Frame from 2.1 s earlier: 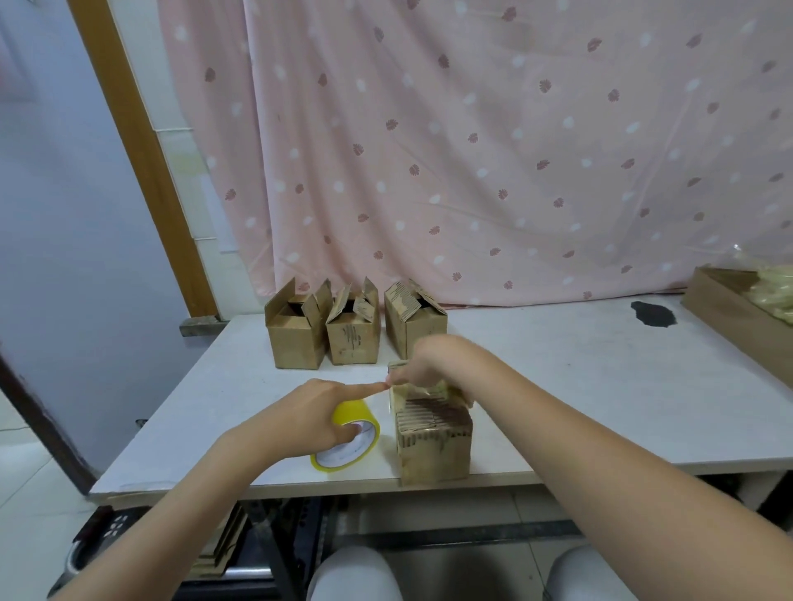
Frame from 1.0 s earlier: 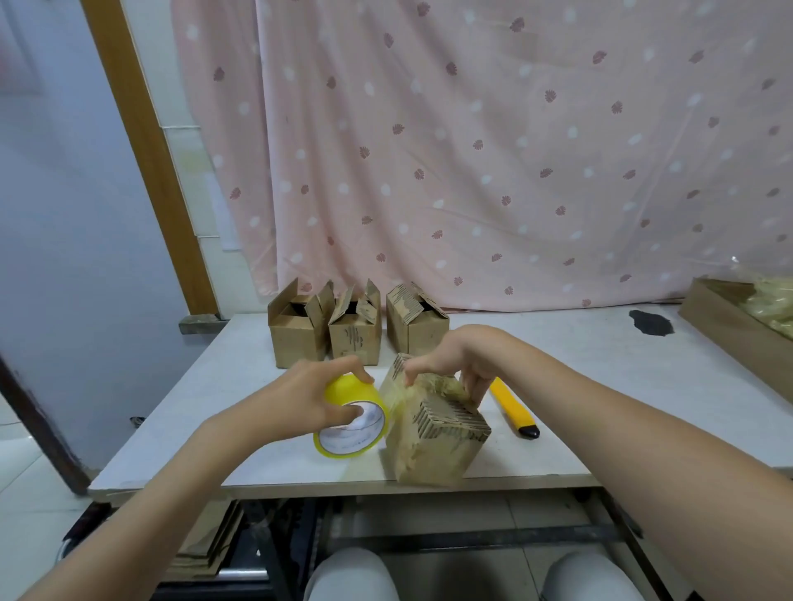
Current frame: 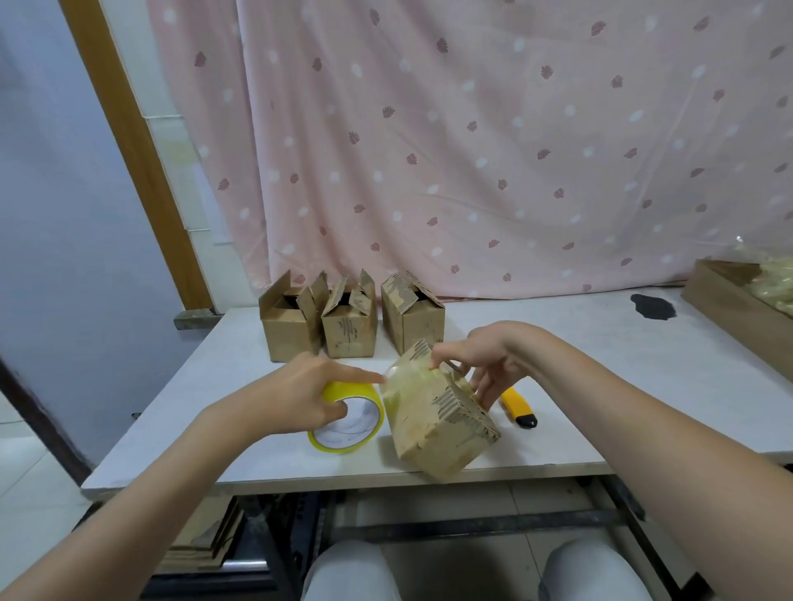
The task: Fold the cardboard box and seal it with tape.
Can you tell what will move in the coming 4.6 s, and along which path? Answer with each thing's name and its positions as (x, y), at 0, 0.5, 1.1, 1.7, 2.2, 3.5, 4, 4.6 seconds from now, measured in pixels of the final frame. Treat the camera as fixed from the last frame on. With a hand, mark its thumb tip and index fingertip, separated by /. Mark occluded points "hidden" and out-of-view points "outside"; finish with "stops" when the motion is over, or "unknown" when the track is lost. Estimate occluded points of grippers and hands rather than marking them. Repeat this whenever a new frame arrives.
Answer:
small cardboard box with yellow tape: (437, 414) (450, 417) (450, 428) (448, 432) (432, 423) (443, 425) (439, 417) (438, 409)
yellow packing tape roll: (346, 416) (369, 401) (367, 403) (370, 402) (371, 402) (359, 431) (355, 416) (332, 396)
left hand: (336, 399)/(390, 377) (376, 370)/(429, 359) (384, 379)/(429, 381) (390, 381)/(432, 377) (377, 395)/(409, 374) (369, 418)/(398, 380) (358, 418)/(373, 382) (338, 375)/(374, 357)
right hand: (430, 367)/(458, 388) (464, 372)/(476, 373) (441, 370)/(442, 366) (418, 405)/(432, 363) (414, 415)/(415, 368) (386, 384)/(424, 382) (398, 380)/(431, 375) (422, 357)/(453, 369)

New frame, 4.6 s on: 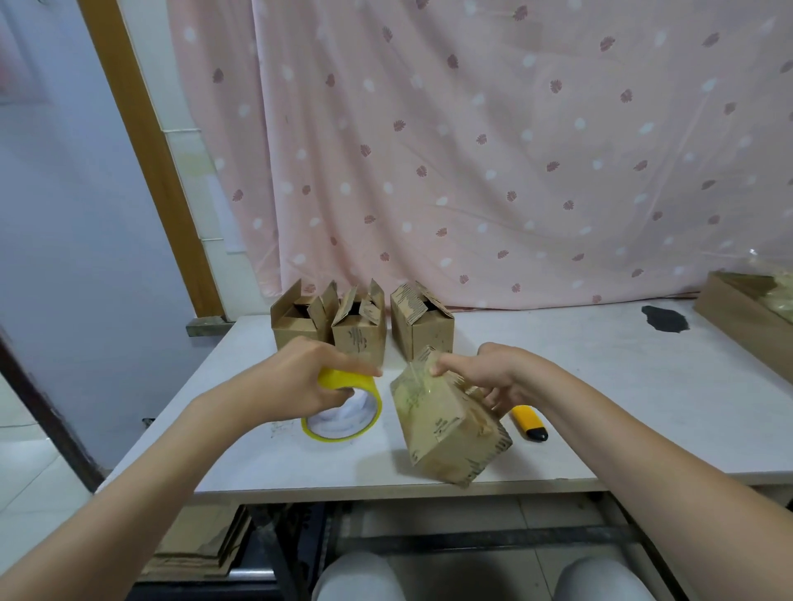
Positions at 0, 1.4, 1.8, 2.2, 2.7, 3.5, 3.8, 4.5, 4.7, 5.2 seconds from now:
small cardboard box with yellow tape: (447, 421) (461, 430) (468, 437) (468, 437) (452, 429) (466, 422) (478, 435) (473, 435) (471, 431) (450, 417)
yellow packing tape roll: (342, 406) (386, 433) (395, 437) (398, 437) (362, 422) (383, 440) (400, 436) (400, 438) (398, 429) (348, 414)
left hand: (348, 386)/(384, 368) (387, 404)/(429, 379) (409, 421)/(422, 381) (413, 428)/(402, 395) (372, 409)/(403, 380) (394, 415)/(430, 394) (407, 409)/(445, 389) (416, 427)/(428, 383) (404, 426)/(410, 382) (351, 397)/(386, 376)
right hand: (432, 369)/(463, 380) (449, 398)/(456, 367) (426, 385)/(447, 394) (418, 405)/(451, 392) (424, 383)/(462, 365) (468, 376)/(487, 385) (453, 375)/(463, 379) (424, 396)/(452, 395) (425, 394)/(453, 394) (432, 371)/(461, 377)

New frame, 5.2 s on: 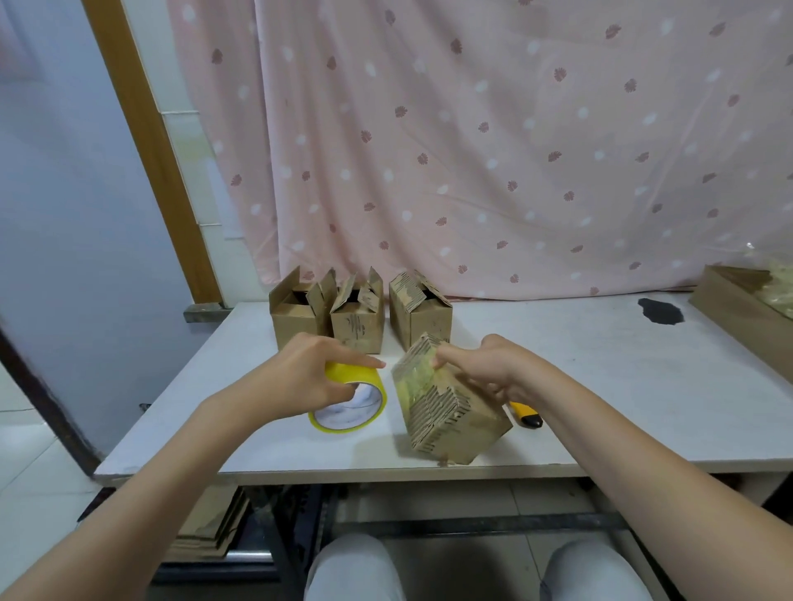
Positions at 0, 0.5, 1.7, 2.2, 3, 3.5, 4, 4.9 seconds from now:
small cardboard box with yellow tape: (447, 403) (454, 400) (474, 406) (474, 406) (479, 416) (476, 408) (471, 416) (472, 414)
yellow packing tape roll: (347, 398) (358, 410) (402, 405) (395, 408) (402, 405) (391, 415) stops
yellow utility knife: (523, 411) (523, 411) (523, 411) (528, 353) (498, 327) (493, 328) (460, 372) (448, 376)
left hand: (349, 381)/(384, 362) (365, 386)/(406, 370) (421, 387)/(452, 365) (404, 395)/(442, 366) (416, 392)/(444, 373) (413, 408)/(427, 372) (414, 374)/(416, 382) (417, 377)/(420, 383)
right hand: (430, 358)/(459, 364) (452, 360)/(464, 374) (510, 350)/(513, 343) (517, 343)/(519, 355) (491, 332)/(485, 341) (486, 314)/(481, 318) (472, 373)/(462, 382) (447, 363)/(454, 373)

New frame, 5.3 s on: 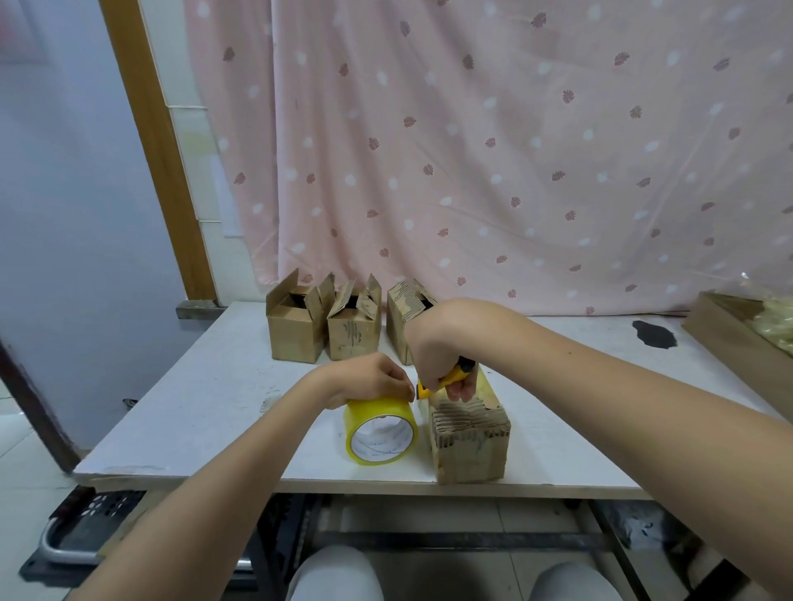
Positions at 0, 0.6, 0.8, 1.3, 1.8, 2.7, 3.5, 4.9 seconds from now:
small cardboard box with yellow tape: (467, 430) (469, 430) (470, 429) (462, 418) (462, 418) (453, 426) (455, 425) (466, 406)
yellow packing tape roll: (380, 430) (381, 431) (381, 431) (382, 432) (379, 432) (374, 432) (355, 421) (359, 418)
yellow utility knife: (449, 378) (449, 381) (452, 381) (493, 364) (515, 380) (523, 418) stops
left hand: (415, 391)/(414, 397) (424, 394)/(421, 395) (424, 396)/(420, 397) (412, 389)/(412, 399) (414, 392)/(412, 401) (407, 393)/(404, 401) (384, 375)/(379, 384) (367, 389)/(355, 374)
right hand: (432, 375)/(446, 378) (440, 377)/(446, 383) (442, 382)/(450, 386) (477, 362)/(459, 365) (521, 377)/(525, 368) (420, 379)/(409, 359) (417, 379)/(445, 353) (380, 376)/(374, 378)

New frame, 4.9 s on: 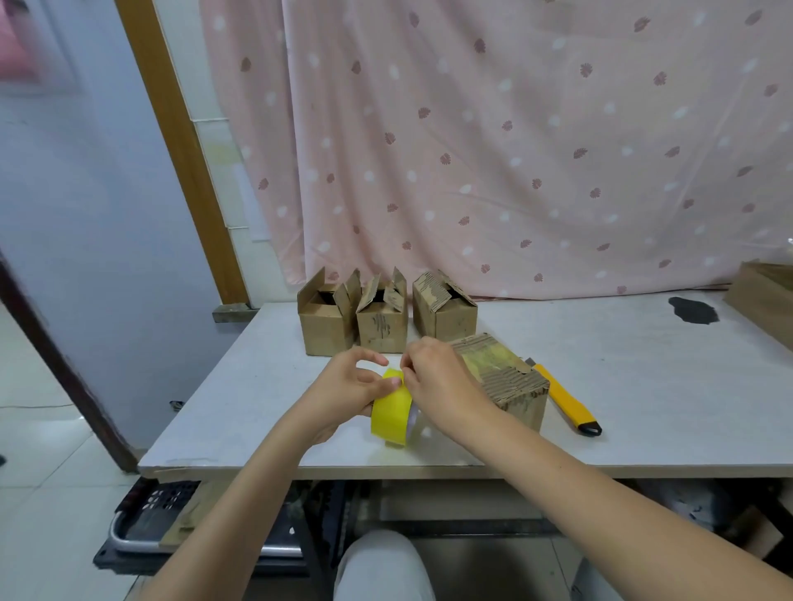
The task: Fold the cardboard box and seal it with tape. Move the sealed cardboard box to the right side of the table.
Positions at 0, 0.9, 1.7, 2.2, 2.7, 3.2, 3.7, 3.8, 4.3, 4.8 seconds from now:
small cardboard box with yellow tape: (502, 384) (502, 384) (502, 384) (489, 394) (503, 391) (598, 307) (670, 319) (671, 319) (652, 294) (633, 279)
yellow packing tape roll: (394, 406) (380, 394) (365, 390) (353, 388) stops
left hand: (400, 377)/(388, 364) (373, 366)/(369, 358) (379, 392)/(389, 375) (396, 343)/(401, 359) (485, 364)/(475, 362) (561, 295)/(555, 298) (643, 305)/(635, 312) (647, 306)/(640, 314) (637, 284)/(625, 289) (621, 267)/(607, 275)
right hand: (412, 365)/(406, 367) (400, 393)/(385, 371) (442, 353)/(431, 349) (494, 338)/(499, 329) (506, 368)/(515, 383) (587, 291)/(593, 304) (663, 297)/(674, 309) (664, 299)/(678, 309) (649, 279)/(657, 294) (633, 266)/(643, 279)

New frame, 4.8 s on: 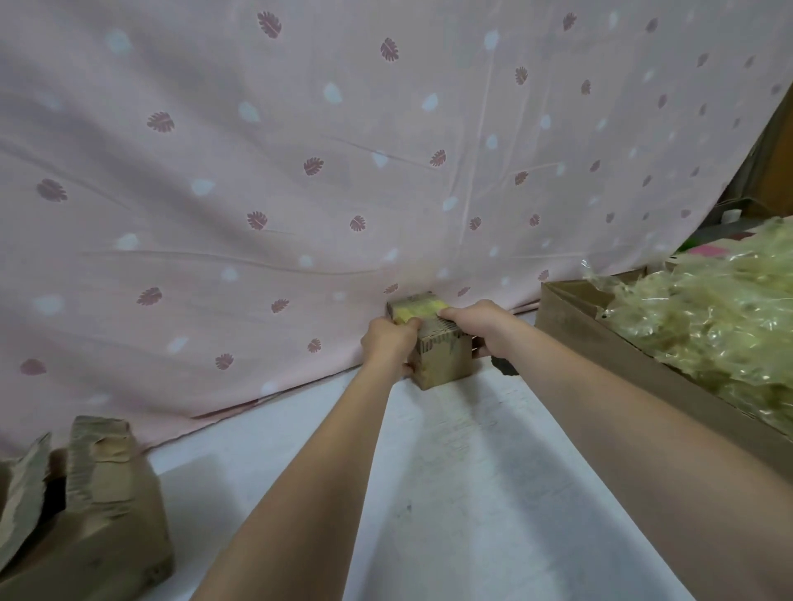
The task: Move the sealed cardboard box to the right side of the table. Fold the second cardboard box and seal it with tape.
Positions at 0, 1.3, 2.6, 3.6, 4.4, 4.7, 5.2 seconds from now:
small cardboard box with yellow tape: (432, 341) (440, 354) (436, 359) stops
small cardboard box with loose flaps: (87, 517) (87, 517) (87, 517) (87, 584) outside outside outside
left hand: (419, 318)/(408, 330) (419, 335)/(411, 342) outside outside outside outside outside
right hand: (434, 312)/(450, 324) (452, 323)/(454, 336) (164, 599)/(217, 552) outside/(113, 588) outside outside outside

